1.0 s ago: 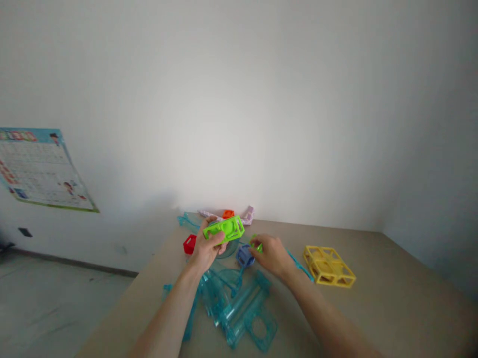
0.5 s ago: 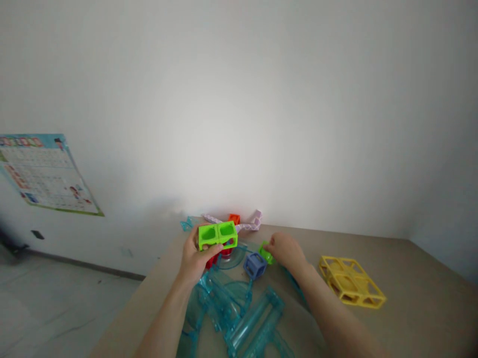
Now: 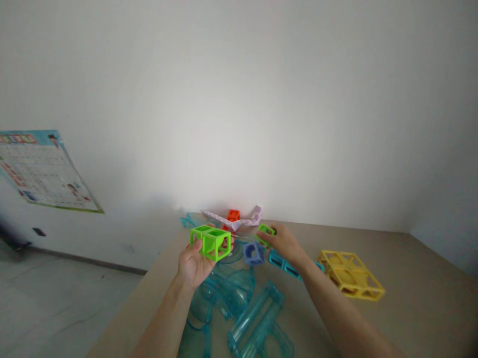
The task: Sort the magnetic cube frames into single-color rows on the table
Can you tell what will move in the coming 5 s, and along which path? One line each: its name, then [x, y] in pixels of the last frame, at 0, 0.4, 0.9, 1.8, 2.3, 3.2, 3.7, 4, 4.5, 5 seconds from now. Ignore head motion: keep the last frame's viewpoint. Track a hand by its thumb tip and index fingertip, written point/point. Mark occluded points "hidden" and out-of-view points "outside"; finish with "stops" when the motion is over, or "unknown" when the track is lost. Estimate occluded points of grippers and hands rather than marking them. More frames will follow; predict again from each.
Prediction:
green two-cube frame block: [211, 242] [218, 249] [219, 252] [221, 258] [224, 260] [215, 251] [206, 244] [203, 243] stops
green cube frame: [266, 235] [257, 234] [240, 245] [239, 242] [242, 243] [228, 229] [211, 224] [206, 222] stops
purple cube frame: [254, 254] [254, 254] [254, 254] [254, 254] [254, 254] [262, 260] [258, 247] stops
blue row of cube frames: [293, 266] [293, 266] [293, 266] [293, 266] [293, 266] [293, 266] [313, 267] [314, 276] [323, 269] [330, 267]
yellow block of cube frames: [350, 274] [350, 274] [350, 274] [350, 274] [350, 274] [350, 274] [350, 274] [350, 274] [350, 274] [386, 298]
left hand: [202, 239]/[211, 224] [213, 242]/[217, 230] unknown
right hand: [257, 232]/[263, 238] [256, 224]/[254, 225] [235, 255]/[233, 233] [240, 257]/[237, 223] [249, 248]/[236, 229] [273, 271]/[266, 251] [266, 252]/[268, 256] [280, 253]/[274, 247] [306, 237]/[306, 234] [349, 284]/[329, 264]

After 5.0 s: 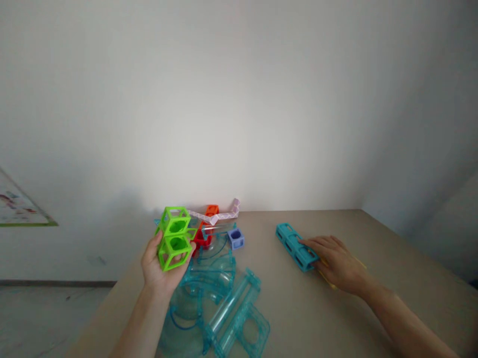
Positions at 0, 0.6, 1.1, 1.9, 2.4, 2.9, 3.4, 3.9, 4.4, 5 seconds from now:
green two-cube frame block: [174, 244] [172, 244] [156, 245] [151, 245] [150, 246] [157, 241] [215, 256] [214, 253] [218, 260] [219, 263]
green cube frame: [176, 221] [174, 221] [154, 222] [147, 229] [146, 233] [155, 224] [224, 230] [221, 229] [226, 235] [227, 236]
green cube frame: [191, 234] [191, 234] [191, 234] [191, 234] [187, 234] [197, 221] [256, 259] [253, 249] [243, 253] [244, 254]
blue row of cube frames: [297, 247] [287, 249] stops
yellow block of cube frames: [342, 266] [344, 268] [334, 250] stops
left hand: [164, 233]/[171, 229] [163, 234]/[170, 230] [145, 234]/[157, 230] [140, 239]/[146, 233] [140, 243]/[144, 237] [149, 232]/[154, 229] [214, 251]/[214, 239] [217, 250]/[216, 242] [222, 258]/[217, 246] [223, 266]/[218, 248]
right hand: [316, 259]/[300, 244] [315, 258]/[302, 249] [298, 250]/[294, 241] [217, 244]/[209, 242] [182, 240]/[184, 233] [197, 221]/[198, 213] [265, 245]/[251, 249] [250, 262]/[256, 244] [250, 271]/[245, 263] [244, 277]/[262, 242]

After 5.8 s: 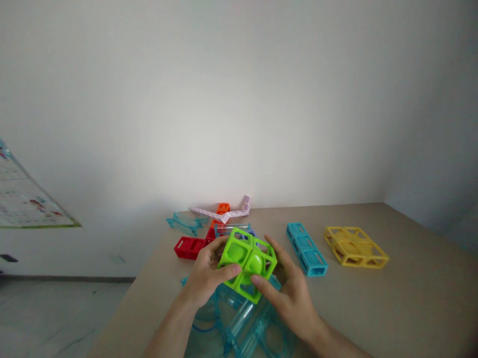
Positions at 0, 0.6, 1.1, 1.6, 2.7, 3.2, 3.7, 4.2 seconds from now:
green cube frame: [239, 248] [241, 244] [241, 246] [241, 239] [241, 239] [228, 256] stops
green cube frame: [261, 260] [263, 256] [264, 257] [262, 247] [263, 249] [253, 259] stops
left hand: [239, 265]/[238, 240] [234, 259]/[238, 240] [236, 263]/[242, 248] [232, 250]/[224, 251] [231, 250]/[226, 255] [246, 279]/[237, 245] [246, 275]/[240, 244] [247, 273]/[242, 242]
right hand: [254, 276]/[264, 237] [257, 272]/[266, 239] [259, 275]/[268, 237] [265, 262]/[268, 234] [264, 262]/[267, 236] [258, 281]/[261, 244] [259, 276]/[262, 243] [259, 274]/[262, 242]

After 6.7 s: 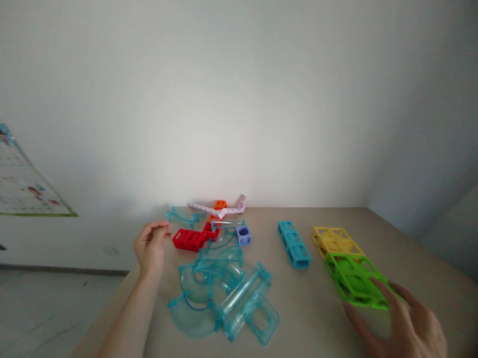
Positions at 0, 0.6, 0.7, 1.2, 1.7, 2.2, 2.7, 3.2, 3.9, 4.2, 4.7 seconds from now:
green two-cube frame block: [361, 285] [344, 272] [345, 274] [343, 277] [376, 299] [386, 299] [386, 299] [386, 302] [355, 274] stops
green cube frame: [342, 266] [331, 256] [334, 255] [330, 257] [352, 269] [360, 276] [360, 276] [362, 272] [342, 265] stops
green cube frame: [364, 267] [349, 253] hidden hidden hidden hidden [367, 267] stops
yellow block of cube frames: [337, 243] [337, 243] [337, 243] [337, 243] [337, 243] [323, 233] stops
straight clear teal tube: [244, 300] [244, 300] [244, 300] [244, 300] [244, 300] [244, 300] [244, 300] [243, 301] [240, 302] [231, 292] [232, 292]
curved clear teal tube: [194, 314] [194, 314] [194, 314] [194, 314] [194, 314] [194, 314] [194, 314] [194, 314] [185, 312] [182, 298] [180, 297]
left hand: [166, 228]/[165, 227] [168, 233]/[167, 231] [168, 233]/[167, 231] [193, 227]/[194, 225] [299, 280]/[309, 258] [297, 283]/[308, 256] [289, 277]/[304, 255] [298, 282]/[303, 245] [201, 345]/[204, 316] [194, 329]/[197, 304] [210, 277]/[221, 246]
right hand: [352, 299]/[372, 273] [336, 263]/[341, 245] [332, 257]/[338, 240] [328, 258]/[330, 237] [346, 273]/[351, 245] [320, 241]/[318, 226] [333, 241]/[323, 227] [353, 268]/[364, 247] [264, 297]/[241, 274] [253, 289]/[236, 268] [254, 292]/[235, 276]

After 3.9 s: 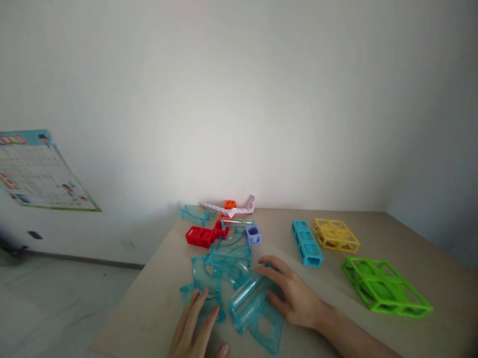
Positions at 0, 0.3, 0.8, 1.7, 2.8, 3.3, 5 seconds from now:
straight clear teal tube: [252, 297] [243, 287] [245, 285] [237, 262] [237, 262] [237, 262] hidden
curved clear teal tube: [202, 301] [198, 288] [196, 288] [196, 288] [196, 288] [196, 288] hidden
curved clear teal tube: [228, 268] [228, 268] [230, 260] [224, 256] stops
red cube frame: [221, 230] [221, 230] [221, 230] [221, 230] [221, 225] [216, 225] [198, 218]
pink patterned strip: [231, 212] [231, 212] [231, 212] [231, 212] [231, 212] [233, 211] [216, 212]
left hand: [215, 335]/[218, 308] [208, 319]/[211, 296] [224, 272]/[234, 244] [207, 231]/[212, 228] [227, 232]/[219, 229] [218, 228]/[213, 229] [199, 214]/[199, 220]
right hand: [276, 296]/[253, 271] [265, 287]/[248, 265] [265, 289]/[247, 272] [262, 245]/[257, 230] [236, 226]/[232, 208] [233, 212]/[235, 210] [224, 218]/[226, 207]

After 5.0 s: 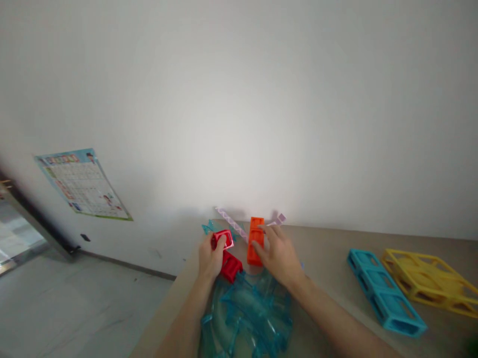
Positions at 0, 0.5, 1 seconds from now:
red cube frame: [223, 240] [211, 237] [231, 245]
red cube frame: [232, 267] [245, 254] [276, 245]
left hand: [224, 235]/[223, 242] [212, 232]/[217, 238] [234, 249]/[228, 243]
right hand: [253, 243]/[255, 228] [248, 254]/[242, 245] [274, 245]/[266, 236]

